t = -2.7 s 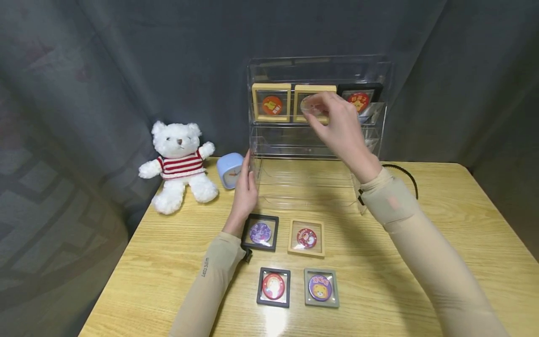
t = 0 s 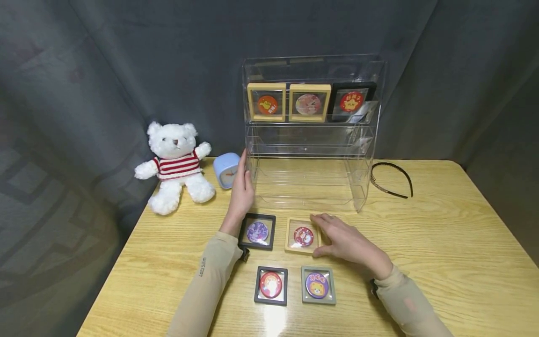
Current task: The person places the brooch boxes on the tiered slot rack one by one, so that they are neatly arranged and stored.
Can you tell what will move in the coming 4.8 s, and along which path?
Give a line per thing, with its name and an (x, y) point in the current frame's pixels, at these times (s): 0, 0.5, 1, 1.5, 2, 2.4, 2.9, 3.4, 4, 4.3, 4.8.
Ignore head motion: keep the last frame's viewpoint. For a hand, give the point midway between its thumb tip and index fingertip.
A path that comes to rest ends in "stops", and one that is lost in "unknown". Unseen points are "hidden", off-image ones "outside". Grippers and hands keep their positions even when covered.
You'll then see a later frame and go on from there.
yellow brooch box with red badge: (303, 236) (303, 236) (302, 236) (304, 237) (309, 237) (314, 221) (333, 191) (348, 158) (350, 137) (351, 122) (349, 118)
right hand: (315, 238) (314, 237) (314, 237) (314, 237) (320, 225) (328, 209) (350, 180) (369, 145) (375, 123) (377, 108) (370, 105)

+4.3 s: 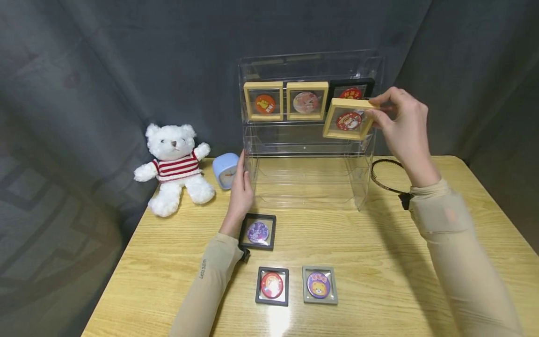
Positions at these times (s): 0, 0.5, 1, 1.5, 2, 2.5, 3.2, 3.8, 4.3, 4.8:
yellow brooch box with red badge: (349, 120) (347, 116) (343, 132) stops
right hand: (375, 105) (369, 101) (362, 117) (363, 120) (363, 118) (360, 115) (330, 142) (294, 186) (278, 214) (276, 225)

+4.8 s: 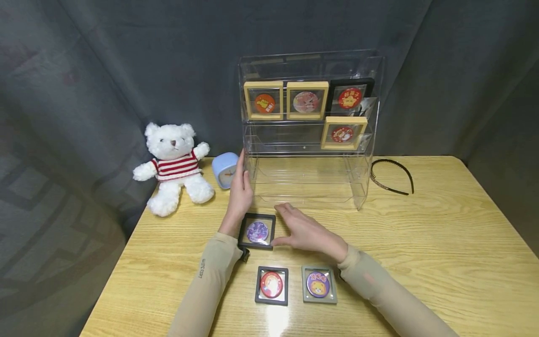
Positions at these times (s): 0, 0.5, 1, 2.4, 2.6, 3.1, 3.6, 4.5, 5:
black brooch box with purple badge: (258, 231) (258, 231) (257, 232) (270, 230) (271, 232) (275, 230) (281, 207) (295, 141) (297, 132)
right hand: (276, 225) (273, 233) (270, 235) (281, 228) (282, 222) (285, 215) (293, 194) (312, 127) (314, 120)

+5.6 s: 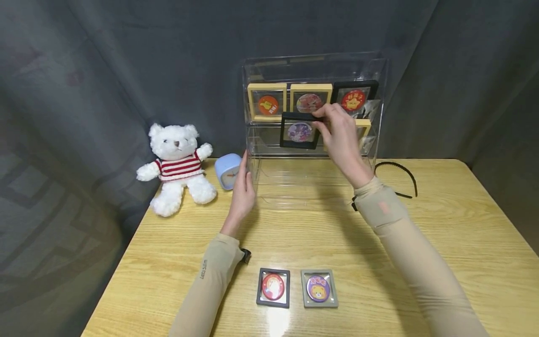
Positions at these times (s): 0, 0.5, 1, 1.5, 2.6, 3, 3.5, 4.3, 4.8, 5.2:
gray-green brooch box with purple and yellow badge: (319, 288) (319, 288) (319, 288) (319, 288) (319, 288) (319, 288) (319, 288) (318, 287) (318, 270) (319, 265)
right hand: (317, 117) (317, 126) (319, 123) (327, 124) (347, 187) (339, 219) (325, 269) (322, 294) (323, 275) (324, 263)

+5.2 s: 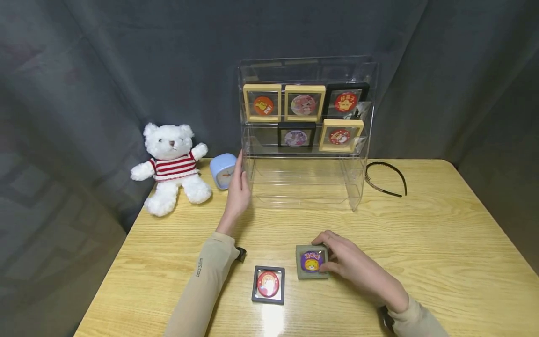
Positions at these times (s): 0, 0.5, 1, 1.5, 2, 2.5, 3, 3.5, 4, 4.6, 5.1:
gray-green brooch box with purple and yellow badge: (312, 262) (324, 229) (332, 177) (337, 155) (339, 162) (339, 169) stops
right hand: (318, 260) (333, 224) (346, 173) (349, 152) (351, 158) (350, 165) (351, 166) (351, 165) (337, 177) (300, 231) (279, 265)

